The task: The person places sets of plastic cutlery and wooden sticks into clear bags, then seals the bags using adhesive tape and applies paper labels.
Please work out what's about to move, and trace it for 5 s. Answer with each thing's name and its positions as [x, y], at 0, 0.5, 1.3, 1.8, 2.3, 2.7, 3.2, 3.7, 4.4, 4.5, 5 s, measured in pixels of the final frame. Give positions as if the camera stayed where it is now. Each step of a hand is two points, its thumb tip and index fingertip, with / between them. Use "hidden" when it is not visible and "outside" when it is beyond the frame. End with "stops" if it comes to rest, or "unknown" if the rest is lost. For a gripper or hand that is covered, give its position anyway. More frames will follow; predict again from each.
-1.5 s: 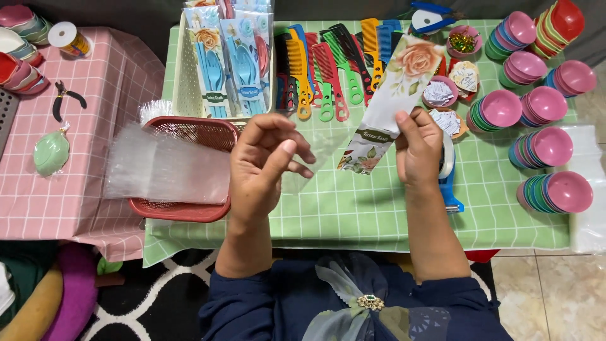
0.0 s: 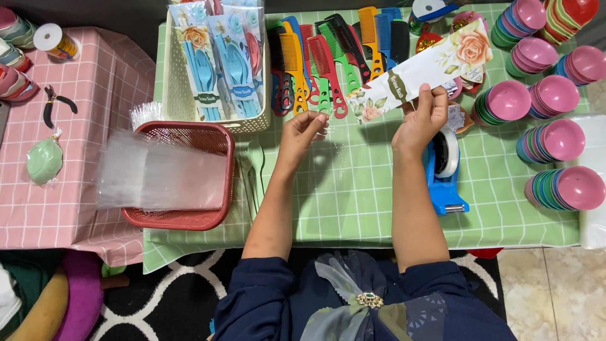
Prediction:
floral paper label card: [421, 72] [426, 73] [407, 75] [393, 81] [368, 91] [353, 102] [349, 112] [350, 131] [349, 134] [343, 126] [178, 112]
clear plastic bag: [322, 152] [335, 163] [333, 161] [333, 163] [338, 166] [333, 177] [331, 182] [332, 185] [336, 190] [329, 189] [213, 198]
left hand: [323, 116]/[327, 117] [345, 135]/[344, 136] [337, 126]/[342, 128] [338, 127]/[341, 131] [338, 123]/[345, 128] [323, 110]/[358, 139] [327, 110]/[358, 143] [338, 115]/[360, 150] [332, 106]/[367, 139] [324, 98]/[362, 132] [136, 114]/[190, 92]
right hand: [427, 84]/[425, 94] [432, 84]/[431, 90] [415, 87]/[414, 88] [402, 86]/[401, 85] [375, 93]/[375, 88] [362, 103]/[364, 94] [353, 115]/[358, 105] [379, 98]/[383, 79] [381, 97]/[386, 79] [374, 99]/[371, 88] [323, 127]/[323, 116]

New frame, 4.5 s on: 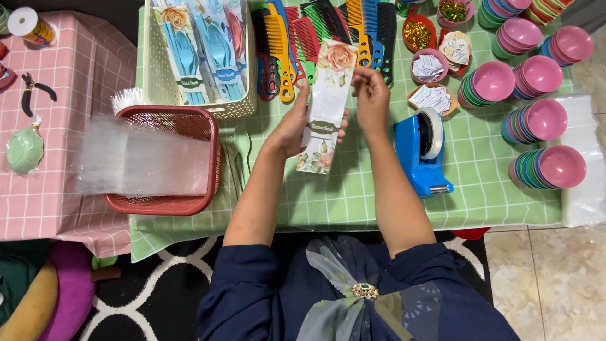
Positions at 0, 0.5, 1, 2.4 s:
floral paper label card: [327, 106] [149, 88] [131, 103] [296, 105]
clear plastic bag: [313, 170] [191, 178] [180, 181] [291, 168]
green plastic fork: [233, 170] [233, 170] [230, 173] [332, 149]
green plastic spoon: [245, 156] [245, 156] [244, 158] [354, 124]
left hand: [306, 76]/[346, 112] [101, 86]/[163, 68] [86, 89]/[138, 76] [278, 91]/[315, 102]
right hand: [359, 80]/[356, 69] [308, 109]/[308, 99] [230, 201]/[220, 182] [358, 88]/[359, 88]

